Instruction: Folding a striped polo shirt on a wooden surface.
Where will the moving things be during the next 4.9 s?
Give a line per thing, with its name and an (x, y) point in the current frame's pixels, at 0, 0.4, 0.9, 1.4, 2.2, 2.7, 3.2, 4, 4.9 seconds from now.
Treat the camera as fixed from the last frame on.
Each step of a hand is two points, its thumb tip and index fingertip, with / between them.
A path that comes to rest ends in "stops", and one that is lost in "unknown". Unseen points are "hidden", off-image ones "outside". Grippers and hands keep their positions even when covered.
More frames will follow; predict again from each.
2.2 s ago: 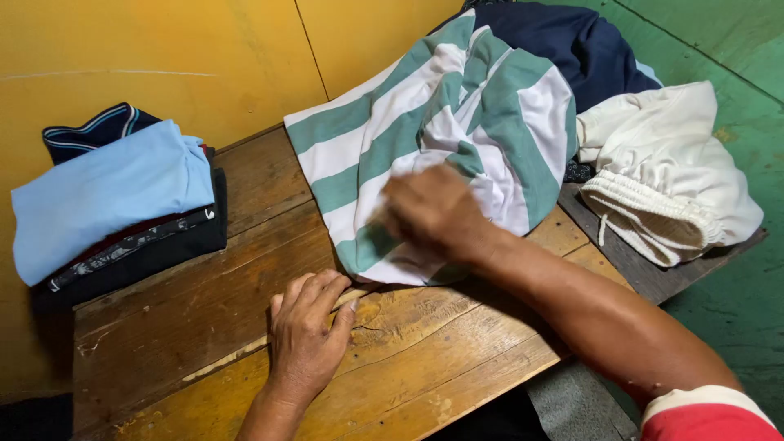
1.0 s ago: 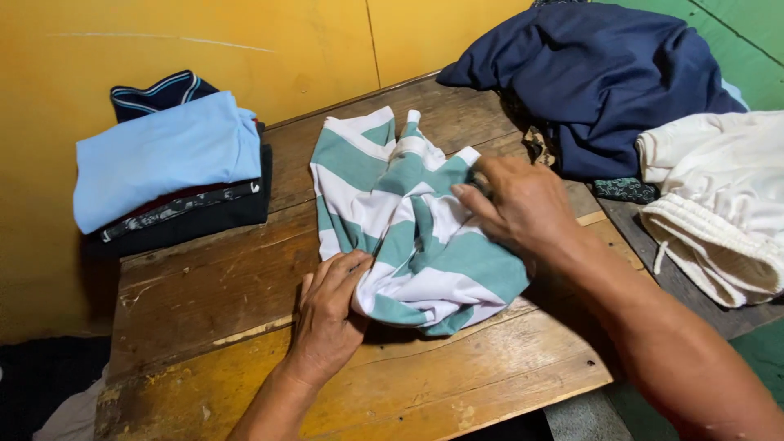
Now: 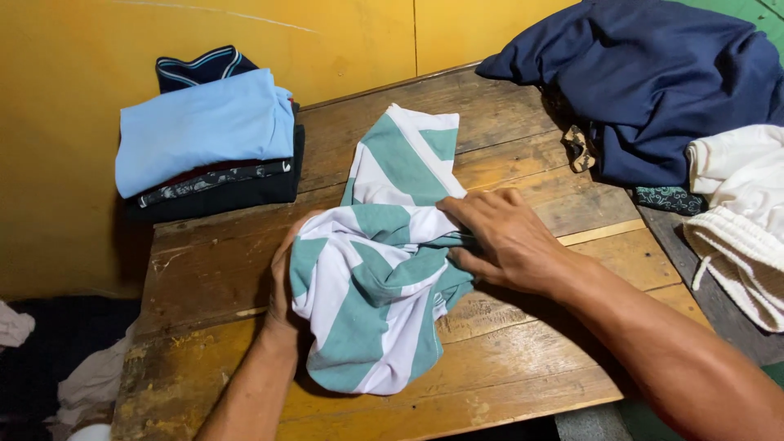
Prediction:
green and white striped shirt: (382, 257) (407, 247) (425, 241) (421, 263) (396, 269) (403, 268) (378, 234) (385, 265) (368, 270)
left hand: (311, 232)/(332, 209) (263, 245)/(246, 215) (394, 314)/(402, 304) (157, 353)/(156, 334) (272, 355)/(263, 334) (216, 362)/(212, 345) (93, 315)/(64, 304) (312, 400)/(309, 392) (184, 390)/(193, 362)
right hand: (454, 251)/(444, 207) (478, 220)/(483, 198) (494, 220)/(504, 210) (591, 131)/(611, 108) (515, 236)/(482, 189) (549, 193)/(564, 163) unknown

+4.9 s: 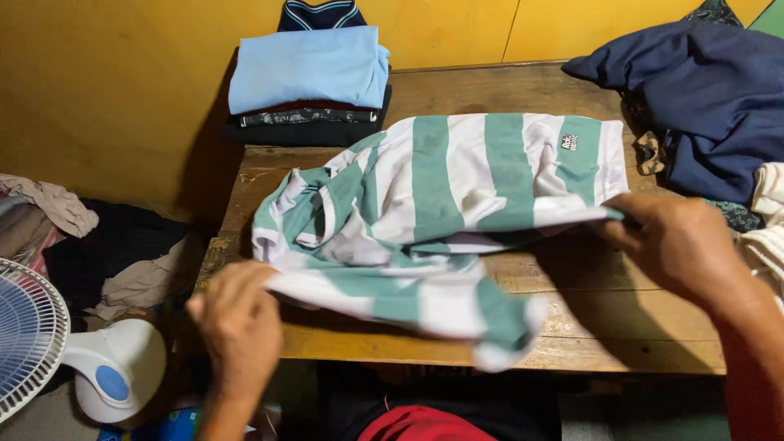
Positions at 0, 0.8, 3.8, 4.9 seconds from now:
green and white striped shirt: (441, 220) (431, 224) (455, 257) (453, 256)
left hand: (259, 292)/(273, 268) (329, 307)/(319, 298) (148, 435)/(164, 418) (309, 156)/(310, 152)
right hand: (616, 227)/(614, 198) (598, 212)/(609, 190) (726, 315)/(704, 303) (642, 310)/(673, 283)

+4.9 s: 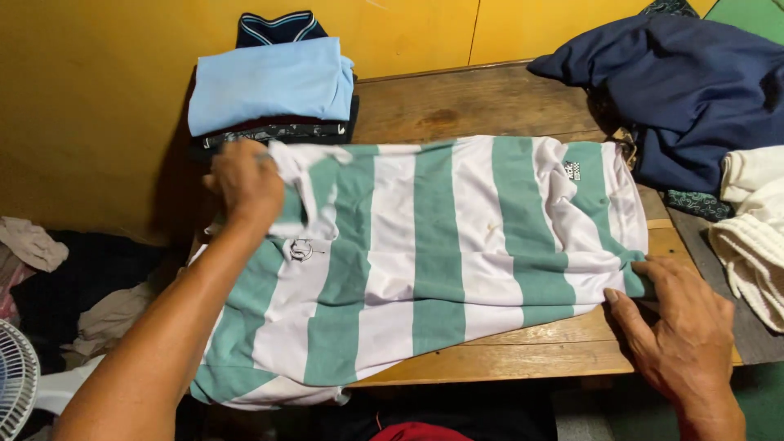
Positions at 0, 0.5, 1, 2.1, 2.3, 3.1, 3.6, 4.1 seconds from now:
green and white striped shirt: (423, 257) (413, 257) (412, 256) (412, 262) (412, 261) (405, 241) (418, 237) (428, 246)
left hand: (267, 165)/(268, 160) (339, 236)/(329, 208) (349, 248)/(340, 223) (348, 250)/(341, 230) (348, 248)/(337, 225) (325, 232)/(323, 229) (322, 236)/(321, 230) (336, 242)/(330, 223)
right hand: (612, 296)/(640, 267) (612, 296)/(641, 268) (653, 290)/(676, 295) (615, 190)/(641, 161) (576, 180)/(599, 159) (576, 214)/(595, 188) (664, 285)/(705, 248) (752, 289)/outside

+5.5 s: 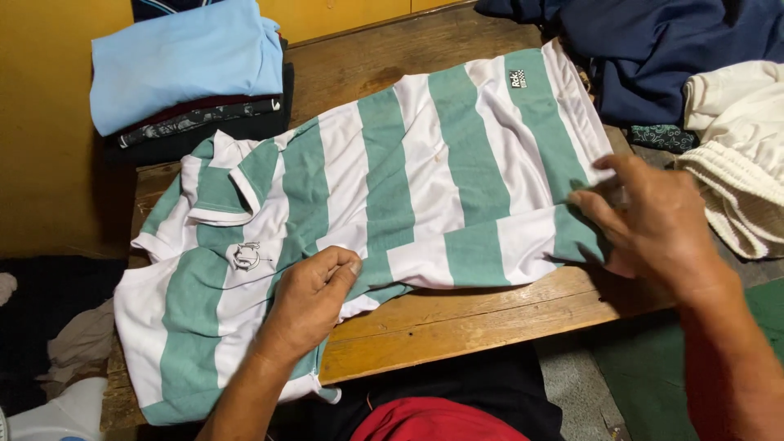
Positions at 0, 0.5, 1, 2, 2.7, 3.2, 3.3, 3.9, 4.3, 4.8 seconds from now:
green and white striped shirt: (368, 220) (369, 214) (370, 212) (381, 227) (383, 221) (382, 214) (382, 212) stops
left hand: (355, 272)/(360, 275) (349, 270)/(352, 268) (381, 296)/(362, 279) (367, 292)/(364, 292) (274, 259)/(239, 221) (259, 235)/(227, 201) (253, 235)/(227, 206) (234, 169)/(159, 131) (230, 170)/(214, 171) (196, 142)/(177, 152)
right hand: (576, 207)/(596, 174) (521, 274)/(522, 256) (558, 240)/(572, 224) (725, 267)/(721, 272) (459, 208)/(456, 149) (456, 155)/(452, 106) (456, 155)/(452, 105) (448, 153)/(449, 109) (451, 100)/(460, 90) (483, 68)/(498, 54)

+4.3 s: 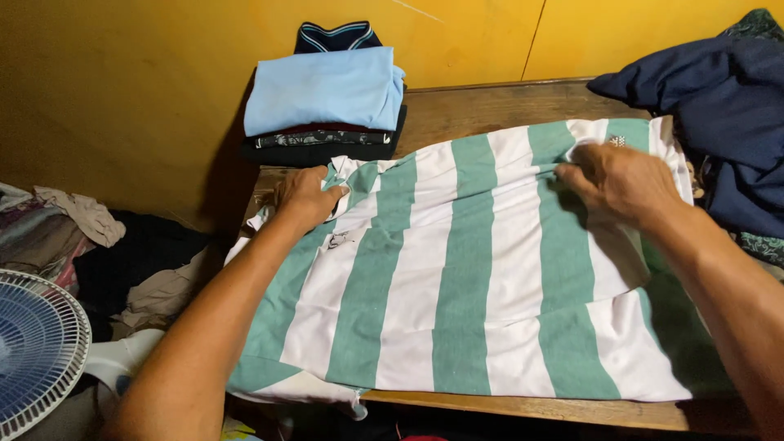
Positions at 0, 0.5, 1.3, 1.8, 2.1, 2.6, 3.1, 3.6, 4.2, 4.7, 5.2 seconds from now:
green and white striped shirt: (478, 263) (475, 259) (462, 222) (455, 238) (447, 238) (446, 239) (446, 242) (452, 235) (442, 243) (457, 244) (458, 245)
left hand: (341, 190)/(327, 187) (326, 162)/(310, 167) (299, 75)/(291, 79) (259, 81)/(249, 90) (245, 127)/(226, 120) (294, 173)/(298, 174) (255, 175)/(237, 164) (318, 282)/(299, 245) (314, 285)/(298, 247) (314, 285)/(298, 254) (312, 287)/(297, 257)
right hand: (566, 172)/(576, 163) (603, 146)/(622, 136) (611, 84)/(629, 90) (538, 175)/(548, 161) (542, 174)/(550, 159) (539, 177)/(548, 165) (541, 175)/(554, 164) (546, 171)/(554, 160) (674, 302)/(688, 263) (720, 324)/(758, 306) outside

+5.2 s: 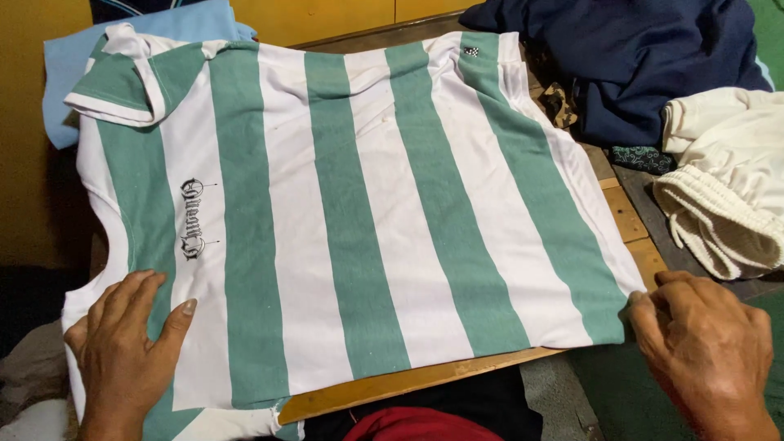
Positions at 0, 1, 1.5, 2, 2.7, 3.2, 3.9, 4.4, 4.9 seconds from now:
green and white striped shirt: (343, 220) (334, 219) (353, 215) (357, 203) (358, 210) (354, 219) (342, 226) (345, 225) (352, 226)
left hand: (190, 309)/(161, 279) (143, 327)/(110, 302) outside/(136, 431) outside outside/(232, 436) outside/(45, 435) (144, 348)/(80, 331) (152, 294)/(122, 279) (116, 163)/(133, 178)
right hand: (641, 300)/(664, 297) (557, 272)/(566, 225) (563, 329)/(566, 287) (521, 317)/(510, 270) (509, 325)/(513, 275) (483, 322)/(476, 270) (450, 329)/(455, 274) (452, 327)/(453, 272) (442, 334)/(442, 277)

